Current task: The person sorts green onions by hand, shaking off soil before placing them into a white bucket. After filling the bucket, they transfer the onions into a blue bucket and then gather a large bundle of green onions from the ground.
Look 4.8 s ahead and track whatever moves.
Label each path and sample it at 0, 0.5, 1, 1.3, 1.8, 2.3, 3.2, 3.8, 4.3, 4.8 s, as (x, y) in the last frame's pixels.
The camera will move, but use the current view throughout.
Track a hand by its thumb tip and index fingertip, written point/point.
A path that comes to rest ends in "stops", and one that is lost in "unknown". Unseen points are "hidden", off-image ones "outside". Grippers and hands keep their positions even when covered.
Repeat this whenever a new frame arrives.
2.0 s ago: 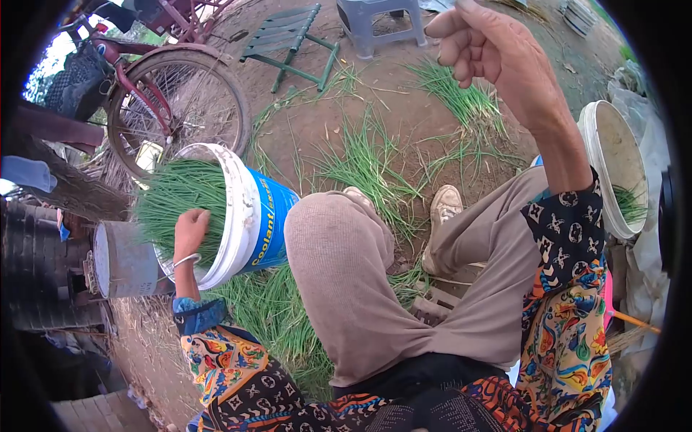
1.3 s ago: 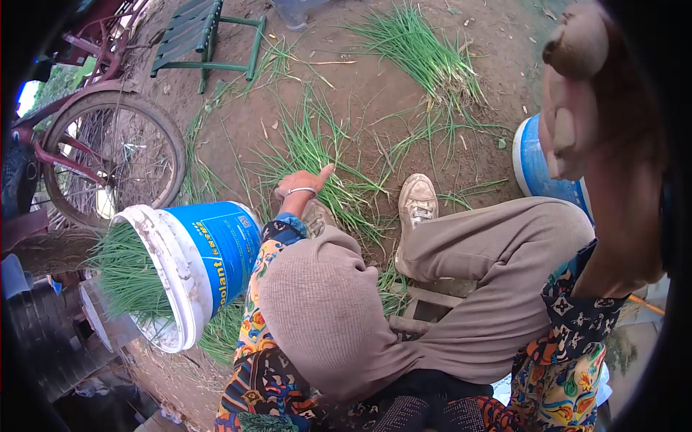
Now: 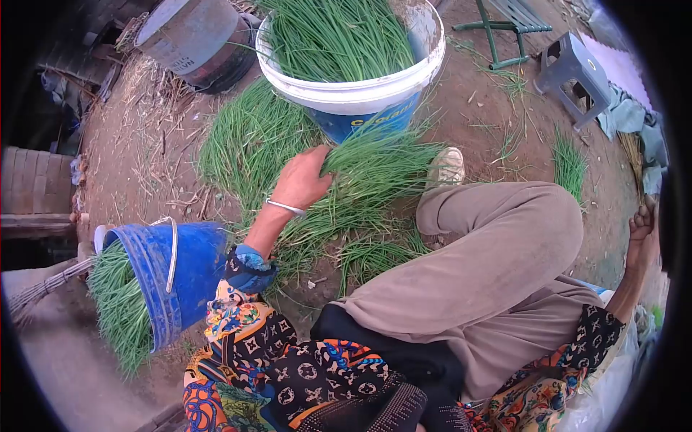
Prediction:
bundle of thin green onions: (368, 165) (358, 178) (352, 176) (392, 174) hidden hidden hidden hidden hidden hidden
loose pile of green onions: (569, 167) (569, 167) (569, 167) (569, 167) (569, 167) (574, 175) (524, 152) stops
left hand: (329, 176)/(326, 155) (362, 198)/(349, 164) (313, 195)/(305, 180) (369, 222)/(365, 210) (359, 203)/(353, 200) (515, 154)/(512, 156) (529, 163)/(522, 163) (526, 163)/(526, 161) (505, 153)/(505, 148) (511, 157)/(504, 151)
right hand: (655, 210)/(647, 196) (654, 206)/(646, 193) (654, 208)/(647, 196) (656, 238)/(646, 228) (594, 236)/(587, 238) (566, 199)/(577, 200) (570, 202)/(571, 218) (576, 206)/(582, 206) (546, 175)/(544, 175) (532, 176)/(531, 176)

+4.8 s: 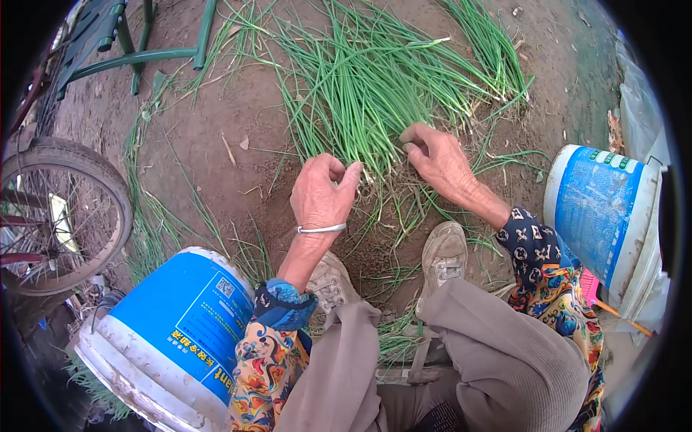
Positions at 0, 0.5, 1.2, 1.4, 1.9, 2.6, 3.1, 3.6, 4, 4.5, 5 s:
bunch of thick green onions: hidden hidden hidden hidden hidden (380, 187) (334, 205) (305, 191) (325, 186) (296, 173) (309, 150)
left hand: (354, 171)/(336, 175) (334, 182)/(332, 182) (337, 176)/(330, 175) (335, 176)/(336, 178) (338, 181)/(326, 183) (399, 230)/(409, 233) (363, 218)/(368, 208) (331, 197)/(349, 201) (363, 201)/(370, 198) (319, 179)/(339, 180) (341, 177)/(327, 176)
right hand: (414, 148)/(411, 140) (392, 171)/(396, 167) (384, 169)/(385, 171) (375, 168)/(374, 172) (383, 172)/(381, 173) (387, 182)/(385, 183) (366, 237)/(374, 229) (424, 175)/(433, 164) (389, 227)/(389, 220) (372, 232)/(355, 214) (383, 166)/(390, 152)

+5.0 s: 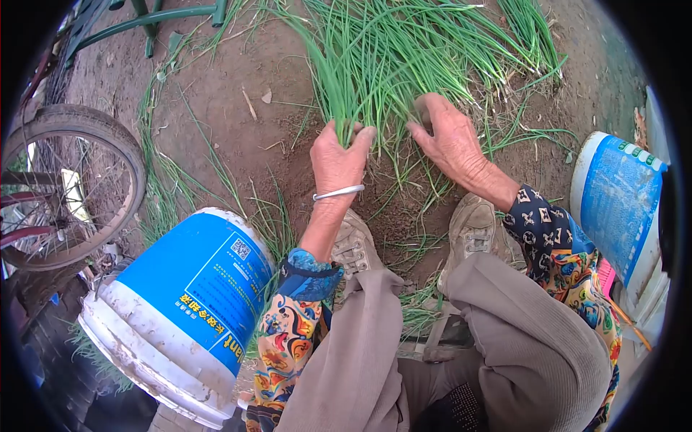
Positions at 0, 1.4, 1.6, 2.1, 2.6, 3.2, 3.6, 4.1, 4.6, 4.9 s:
bunch of thick green onions: (337, 103) (319, 123) (272, 136) (342, 131) (306, 143) (316, 140) (308, 143) (307, 140) (349, 139) (322, 142)
left hand: (371, 132)/(356, 131) (349, 144)/(352, 143) (301, 139)/(311, 129) (370, 153)/(375, 151) (338, 151)/(340, 138) (339, 146)/(350, 143) (343, 155)/(345, 149) (336, 147)/(344, 140) (393, 163)/(386, 159) (356, 152)/(363, 153)
right hand: (415, 123)/(424, 110) (422, 127)/(428, 118) (430, 121)/(425, 126) (416, 145)/(424, 142) (434, 133)/(430, 136) (423, 135)/(425, 128) (420, 160)/(425, 153) (455, 138)/(459, 132) (410, 205)/(417, 197) (461, 127)/(465, 119)

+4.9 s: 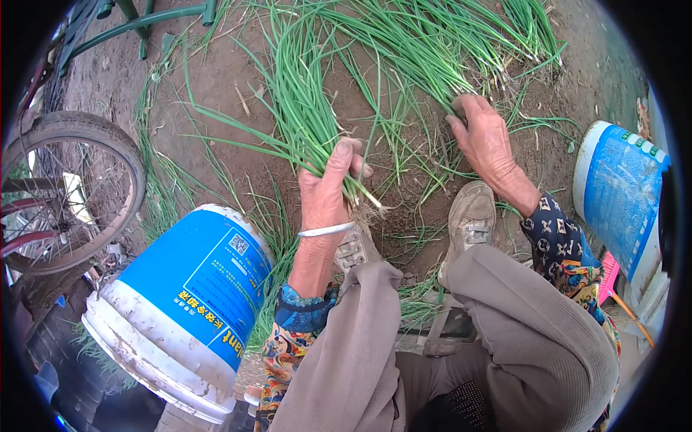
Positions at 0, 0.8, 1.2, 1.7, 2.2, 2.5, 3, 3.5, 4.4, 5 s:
bunch of thick green onions: (311, 135) (345, 130) (333, 132) (343, 133) (330, 132) (350, 130) (328, 131) (330, 132) (299, 122) (297, 125)
left hand: (346, 144)/(354, 145) (387, 153)/(382, 149) (367, 151)/(371, 149) (385, 160)/(384, 148) (364, 153)/(366, 144) (390, 150)/(386, 141) (361, 148)/(361, 140) (367, 151)/(364, 143) (335, 149)/(333, 127) (331, 149)/(330, 130)
right hand: (457, 116)/(460, 108) (412, 176)/(414, 176) (449, 125)/(458, 116) (406, 199)/(416, 196) (457, 125)/(462, 118) (417, 174)/(423, 168) (441, 141)/(447, 134) (450, 111)/(457, 107) (426, 174)/(414, 157) (415, 163)/(402, 140)

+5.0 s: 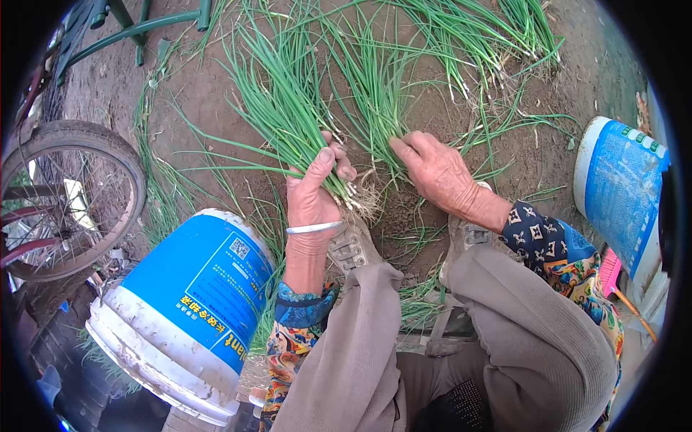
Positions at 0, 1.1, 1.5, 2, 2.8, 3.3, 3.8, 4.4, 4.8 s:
bunch of thick green onions: (292, 130) (262, 141) (311, 136) (208, 183) (243, 144) (295, 108) (268, 136) (258, 114) (333, 95)
left hand: (327, 153)/(325, 134) (290, 153)/(298, 142) (354, 166)/(345, 151) (235, 182)/(240, 175) (284, 155)/(274, 155) (325, 138)/(320, 135) (314, 159)/(302, 155) (288, 139)/(278, 144) (369, 134)/(349, 137)
right hand: (413, 165)/(399, 141) (440, 129)/(430, 133) (384, 214)/(387, 206) (397, 116)/(402, 121) (416, 125)/(425, 128) (415, 126)/(425, 129) (417, 127)/(426, 129) (470, 61)/(476, 64) (392, 149)/(400, 129)

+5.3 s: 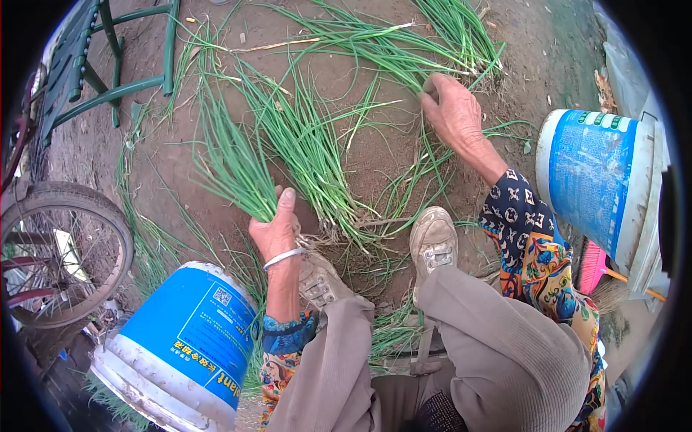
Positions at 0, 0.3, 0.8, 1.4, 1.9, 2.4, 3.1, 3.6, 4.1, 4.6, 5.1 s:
loose pile of green onions: (389, 52) (389, 52) (389, 52) (389, 52) (389, 52) (399, 62) (401, 67) hidden hidden hidden hidden
bunch of thick green onions: (244, 178) (273, 168) (277, 169) (265, 168) (293, 168) (291, 173) (287, 180) (294, 183) (290, 177) (306, 171) (303, 171)
left hand: (289, 189)/(282, 191) (320, 171)/(314, 168) (318, 186)/(314, 176) (302, 187)/(299, 177) (320, 191)/(321, 178) (311, 192)/(323, 179) (316, 198)/(319, 188) (336, 195)/(332, 183) (330, 197)/(329, 185) (350, 192)/(342, 178) (345, 195)/(339, 184)
right hand: (427, 97)/(432, 85) (368, 176)/(369, 171) (449, 79)/(446, 68) (403, 22)/(406, 10) (424, 75)/(429, 73) (440, 100)/(444, 96) (440, 103)/(440, 97) (385, 174)/(394, 167) (441, 122)/(449, 116) (382, 220)/(387, 207) (384, 141)/(385, 104)

